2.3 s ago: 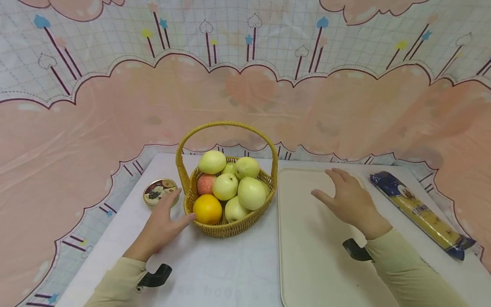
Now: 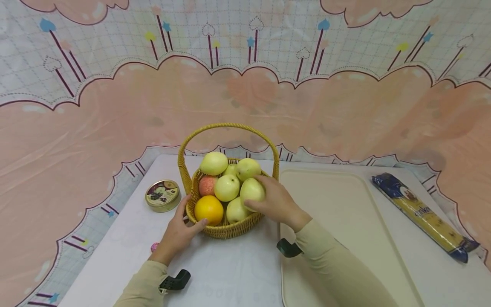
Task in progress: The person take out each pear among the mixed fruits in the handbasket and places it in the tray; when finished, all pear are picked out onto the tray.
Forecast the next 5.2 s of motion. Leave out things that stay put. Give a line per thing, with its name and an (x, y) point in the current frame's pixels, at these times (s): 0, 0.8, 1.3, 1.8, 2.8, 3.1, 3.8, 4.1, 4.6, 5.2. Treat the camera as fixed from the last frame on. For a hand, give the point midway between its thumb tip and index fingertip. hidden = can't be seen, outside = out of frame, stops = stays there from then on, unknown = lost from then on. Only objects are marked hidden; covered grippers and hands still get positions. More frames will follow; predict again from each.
pale green pear: (253, 194) (263, 197) (270, 198) (280, 196) (297, 181) (296, 180) (294, 180) (293, 177) (291, 174) (291, 172)
right hand: (245, 188) (258, 194) (265, 195) (275, 194) (292, 179) (292, 177) (290, 175) (289, 172) (288, 170) (287, 168)

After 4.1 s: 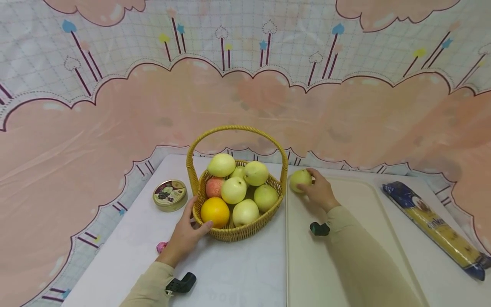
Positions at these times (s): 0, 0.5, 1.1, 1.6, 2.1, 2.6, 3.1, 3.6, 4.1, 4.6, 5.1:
right hand: (297, 177) (296, 174) (295, 172) (296, 171) (302, 173) (299, 186) (279, 194) (257, 196) (244, 183) (243, 170) (243, 168)

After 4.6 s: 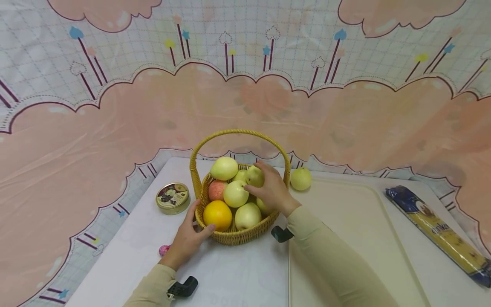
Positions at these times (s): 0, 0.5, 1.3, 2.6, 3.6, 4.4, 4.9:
pale green pear: (257, 177) (257, 174) (256, 176) (272, 200) (285, 204) (338, 194) (350, 197)
right hand: (245, 174) (245, 171) (246, 173) (263, 196) (278, 204) (332, 190) (343, 191)

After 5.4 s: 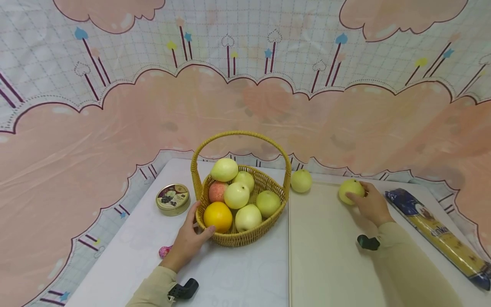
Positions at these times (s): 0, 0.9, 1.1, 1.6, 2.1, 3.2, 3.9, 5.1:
right hand: (348, 187) (349, 181) (349, 181) (351, 180) (332, 182) (245, 196) (231, 186) (236, 191)

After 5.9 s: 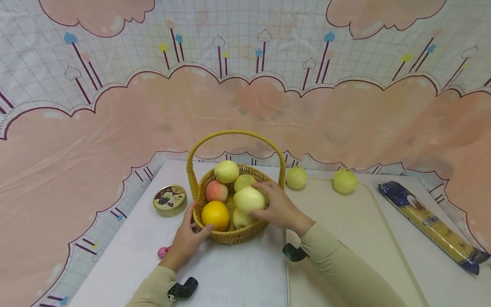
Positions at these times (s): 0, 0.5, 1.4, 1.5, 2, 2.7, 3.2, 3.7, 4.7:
pale green pear: (249, 201) (253, 202) (268, 201) (272, 202) (295, 202) (302, 199) (301, 203) (298, 198) (296, 195)
right hand: (245, 197) (245, 198) (264, 199) (268, 200) (292, 201) (299, 197) (299, 200) (295, 196) (296, 191)

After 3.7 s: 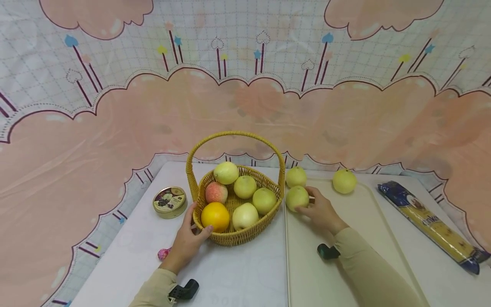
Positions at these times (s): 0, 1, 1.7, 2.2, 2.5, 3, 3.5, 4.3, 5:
right hand: (295, 197) (295, 192) (301, 194) (280, 201) (259, 203) (238, 204) (236, 204) (234, 205) (232, 210)

